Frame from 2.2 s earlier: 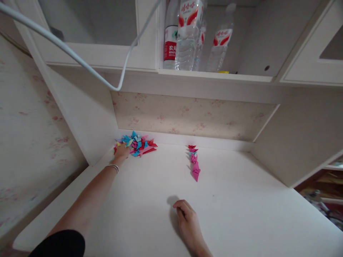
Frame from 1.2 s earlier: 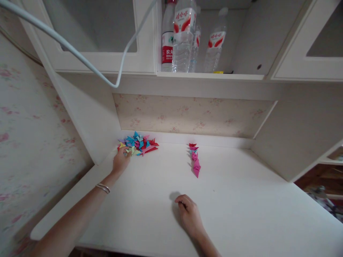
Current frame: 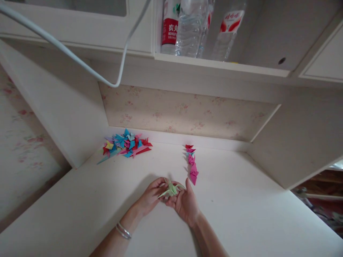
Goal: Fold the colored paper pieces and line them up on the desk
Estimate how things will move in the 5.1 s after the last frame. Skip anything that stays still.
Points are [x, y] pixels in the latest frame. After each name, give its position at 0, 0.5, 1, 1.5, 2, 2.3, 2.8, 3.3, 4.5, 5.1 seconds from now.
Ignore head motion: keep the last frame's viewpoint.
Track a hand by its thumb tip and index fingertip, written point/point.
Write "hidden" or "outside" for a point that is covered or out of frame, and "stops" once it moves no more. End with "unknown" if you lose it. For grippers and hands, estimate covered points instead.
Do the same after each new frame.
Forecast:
light green paper crane: [171, 190] [170, 194] [176, 182] [172, 185] [171, 186] [170, 186] [171, 186] [171, 186] [199, 176] [201, 163]
right hand: [185, 179]/[171, 185] [176, 192]/[174, 188] [181, 185]/[180, 178] [176, 188]/[175, 182] [177, 187]/[178, 176] [173, 189]/[174, 178] [174, 187]/[173, 179] [175, 186]/[172, 182] [203, 174]/[201, 172] [203, 161]/[203, 161]

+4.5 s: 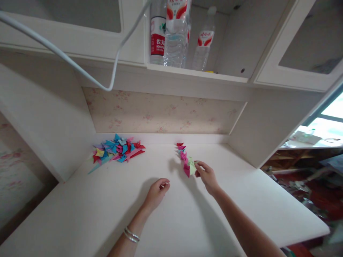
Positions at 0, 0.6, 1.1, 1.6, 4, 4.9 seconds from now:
light green paper crane: [192, 167] [192, 157] [193, 158] [191, 156] stops
right hand: [195, 164]/[194, 164] [194, 155]/[194, 155] [194, 156]/[193, 154] [197, 161]/[196, 160] [173, 185]/[170, 187] [180, 180]/[174, 182]

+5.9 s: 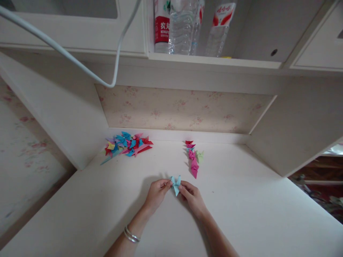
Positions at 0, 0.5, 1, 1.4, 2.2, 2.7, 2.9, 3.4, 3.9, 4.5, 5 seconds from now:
pale blue paper crane: [176, 184] [175, 185] [175, 185] [175, 184] [197, 165] [206, 167] [205, 168] stops
left hand: [173, 181]/[175, 183] [173, 181]/[175, 183] [173, 181]/[175, 182] [173, 182]/[175, 182] [197, 164]/[196, 164] [206, 165]/[205, 169] [204, 165]/[203, 170] [202, 167]/[201, 168] [192, 168]/[193, 170] [163, 180]/[161, 184] [160, 180]/[161, 183]
right hand: [180, 186]/[175, 184] [178, 187]/[175, 183] [178, 187]/[175, 184] [184, 181]/[179, 182] [181, 185]/[177, 193] [180, 191]/[177, 194] [179, 192]/[177, 194] [179, 192]/[177, 195] [179, 189]/[176, 196] [175, 189]/[174, 197] [158, 162]/[156, 166]

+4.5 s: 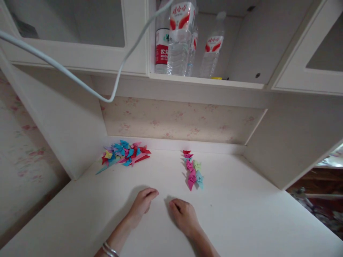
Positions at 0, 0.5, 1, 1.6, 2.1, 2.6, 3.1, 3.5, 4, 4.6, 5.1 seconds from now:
red paper crane: [145, 150] [145, 150] [143, 150] [149, 149] [161, 187] [157, 185] [158, 192] [161, 184] [156, 188] stops
left hand: [160, 192]/[158, 196] [157, 192]/[157, 195] [156, 192]/[158, 196] [156, 193]/[158, 196] [158, 190]/[159, 192] [153, 189]/[148, 193] [154, 191]/[150, 200] [153, 191]/[153, 192] [158, 190]/[156, 195] stops
right hand: [172, 202]/[170, 211] [155, 172]/[153, 176] [139, 153]/[140, 150] [149, 149]/[147, 151] [162, 185]/[164, 187] [169, 180]/[167, 179] [158, 191]/[157, 188] [161, 184]/[161, 187] [158, 187]/[155, 186] stops

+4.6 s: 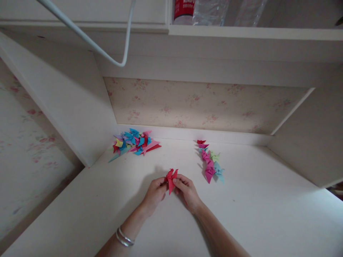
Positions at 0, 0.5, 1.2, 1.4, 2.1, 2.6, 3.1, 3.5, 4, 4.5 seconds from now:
red paper crane: [171, 179] [172, 179] [172, 180] [172, 180] [171, 179] [183, 180] [239, 167] [225, 162] stops
right hand: [174, 179]/[170, 180] [173, 179]/[170, 180] [174, 180]/[170, 180] [174, 180]/[170, 180] [174, 180]/[171, 180] [187, 179]/[183, 180] [243, 165]/[239, 164] [230, 160]/[226, 158] [230, 161]/[226, 158] [248, 166]/[246, 163]

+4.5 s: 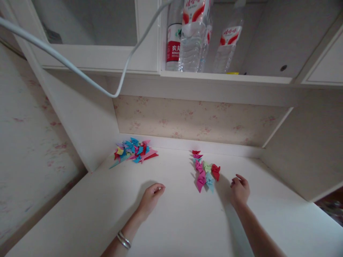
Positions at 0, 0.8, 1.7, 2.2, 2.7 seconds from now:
right hand: [234, 177]/[235, 174] [174, 200]/[169, 201] [173, 205]/[166, 207] [173, 206]/[165, 209] [175, 204]/[173, 206]

